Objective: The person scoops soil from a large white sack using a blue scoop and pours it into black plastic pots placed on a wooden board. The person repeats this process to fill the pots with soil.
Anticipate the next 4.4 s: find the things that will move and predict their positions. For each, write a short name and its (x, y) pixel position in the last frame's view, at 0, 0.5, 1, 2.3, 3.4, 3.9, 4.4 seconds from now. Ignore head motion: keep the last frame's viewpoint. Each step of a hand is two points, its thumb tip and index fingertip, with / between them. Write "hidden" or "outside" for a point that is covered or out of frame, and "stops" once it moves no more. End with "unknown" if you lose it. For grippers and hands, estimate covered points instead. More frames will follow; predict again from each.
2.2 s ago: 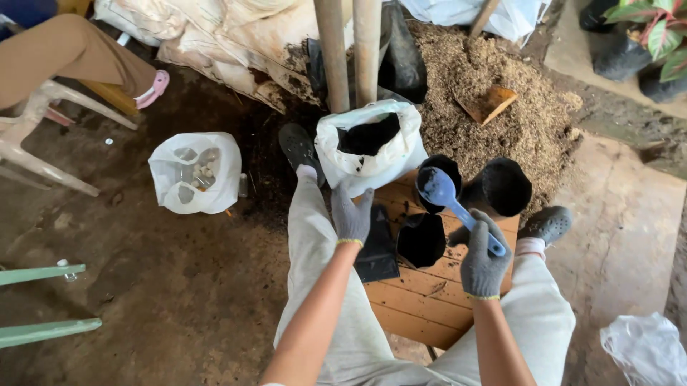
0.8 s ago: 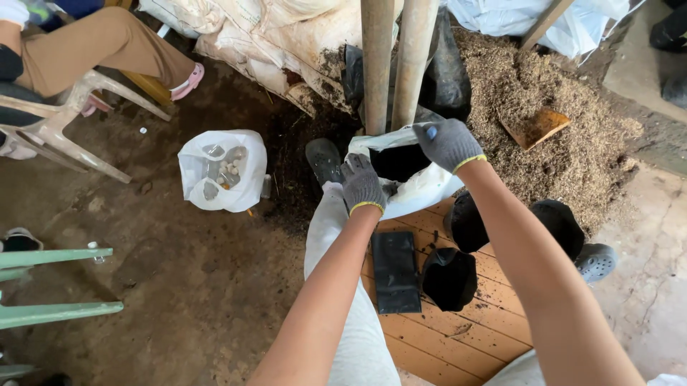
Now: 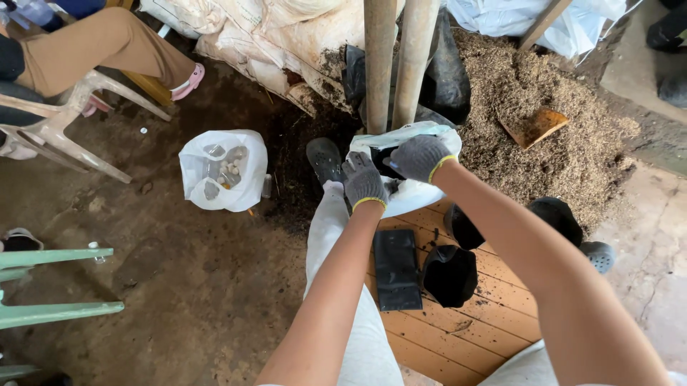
blue plastic scoop: (391, 163) (423, 119) (447, 137) (445, 136) (428, 133) (434, 151) (433, 160)
right hand: (394, 162)/(406, 162) (403, 121)/(416, 136) (440, 117)/(438, 137) (450, 109)/(449, 121) (424, 102)/(425, 125) (450, 123)/(440, 146) (450, 138)/(436, 155)

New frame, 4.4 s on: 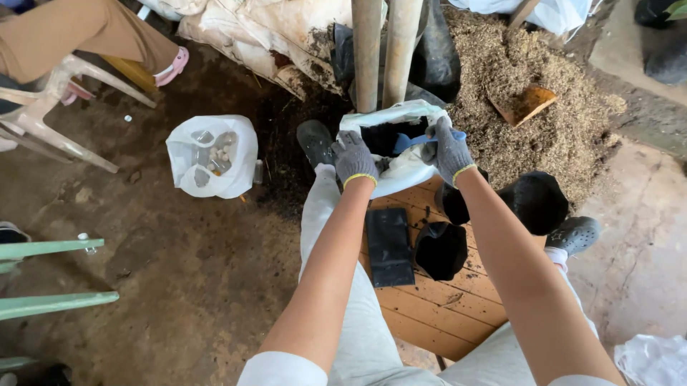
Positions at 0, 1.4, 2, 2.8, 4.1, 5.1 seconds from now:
blue plastic scoop: (423, 139) (447, 155) (480, 277) (464, 303) (460, 301) (456, 295)
left hand: (367, 162)/(350, 132) (395, 183)/(369, 155) (423, 265)/(402, 239) (412, 268)/(407, 265) (412, 264)/(407, 262) (409, 272)/(405, 269)
right hand: (440, 117)/(426, 135) (490, 139)/(463, 155) (530, 277)/(501, 284) (486, 299)/(469, 307) (473, 295)/(459, 309) (477, 290)/(461, 301)

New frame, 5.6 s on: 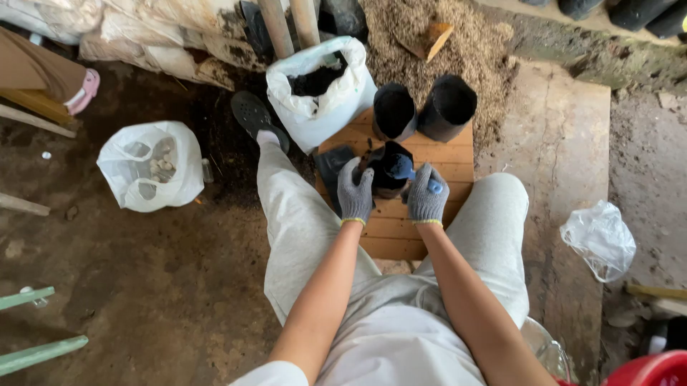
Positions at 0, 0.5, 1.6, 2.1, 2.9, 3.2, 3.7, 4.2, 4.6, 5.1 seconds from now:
blue plastic scoop: (414, 175) (408, 173) (408, 164) (404, 164) (406, 168) (415, 169) (415, 161) (416, 157) (408, 159) (414, 156)
right hand: (425, 165)/(414, 183) (418, 164)/(405, 177) (423, 153)/(410, 165) (415, 154)/(405, 167) (412, 157)/(404, 175) (423, 150)/(417, 168) (424, 136)/(424, 152) (414, 134)/(414, 146) (399, 134)/(407, 155) (405, 136)/(411, 161)

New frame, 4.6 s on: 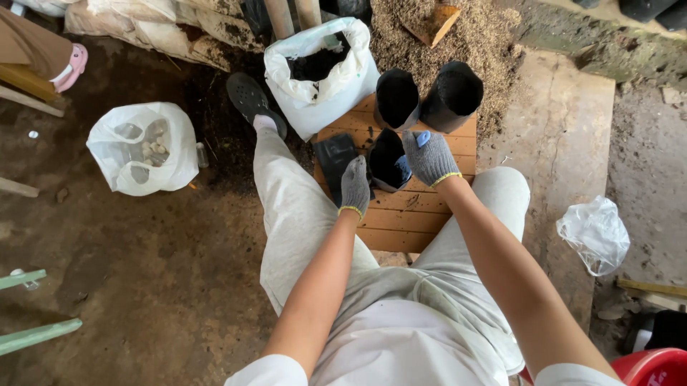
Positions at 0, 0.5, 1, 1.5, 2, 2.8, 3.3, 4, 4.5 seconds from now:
blue plastic scoop: (411, 153) (418, 151) (416, 152) (415, 148) (414, 157) (422, 111) (336, 25) (340, 34) (355, 19)
left hand: (361, 157)/(362, 155) (363, 155)/(362, 154) (362, 155)/(360, 154) (361, 156)/(360, 155) (359, 160)/(358, 156) (327, 114)/(321, 110) (306, 88)/(268, 70) (292, 83)/(269, 66) (308, 91)/(275, 65)
right hand: (403, 128)/(410, 149) (410, 130)/(414, 156) (428, 132)/(420, 150) (431, 130)/(420, 146) (435, 141)/(423, 157) (443, 96)/(434, 112) (332, 29)/(331, 24) (340, 13)/(336, 30) outside/(352, 14)

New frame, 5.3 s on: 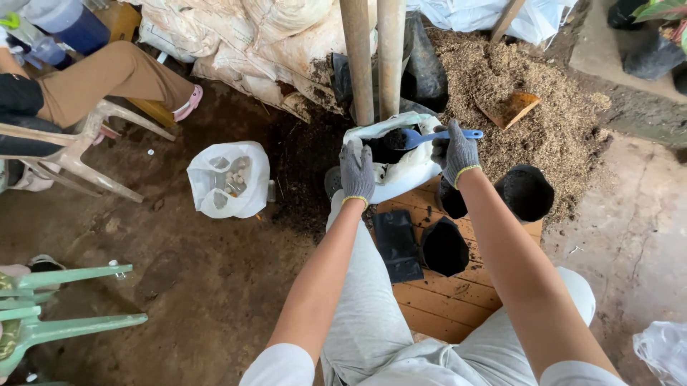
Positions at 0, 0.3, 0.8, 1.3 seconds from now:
blue plastic scoop: (430, 136) (432, 154) (475, 235) (457, 284)
left hand: (369, 147)/(353, 140) (364, 160)/(360, 149) (395, 223)/(396, 208) (402, 252)/(407, 236)
right hand: (452, 118)/(434, 128) (457, 137)/(439, 145) (509, 224)/(484, 226) (460, 284)/(451, 277)

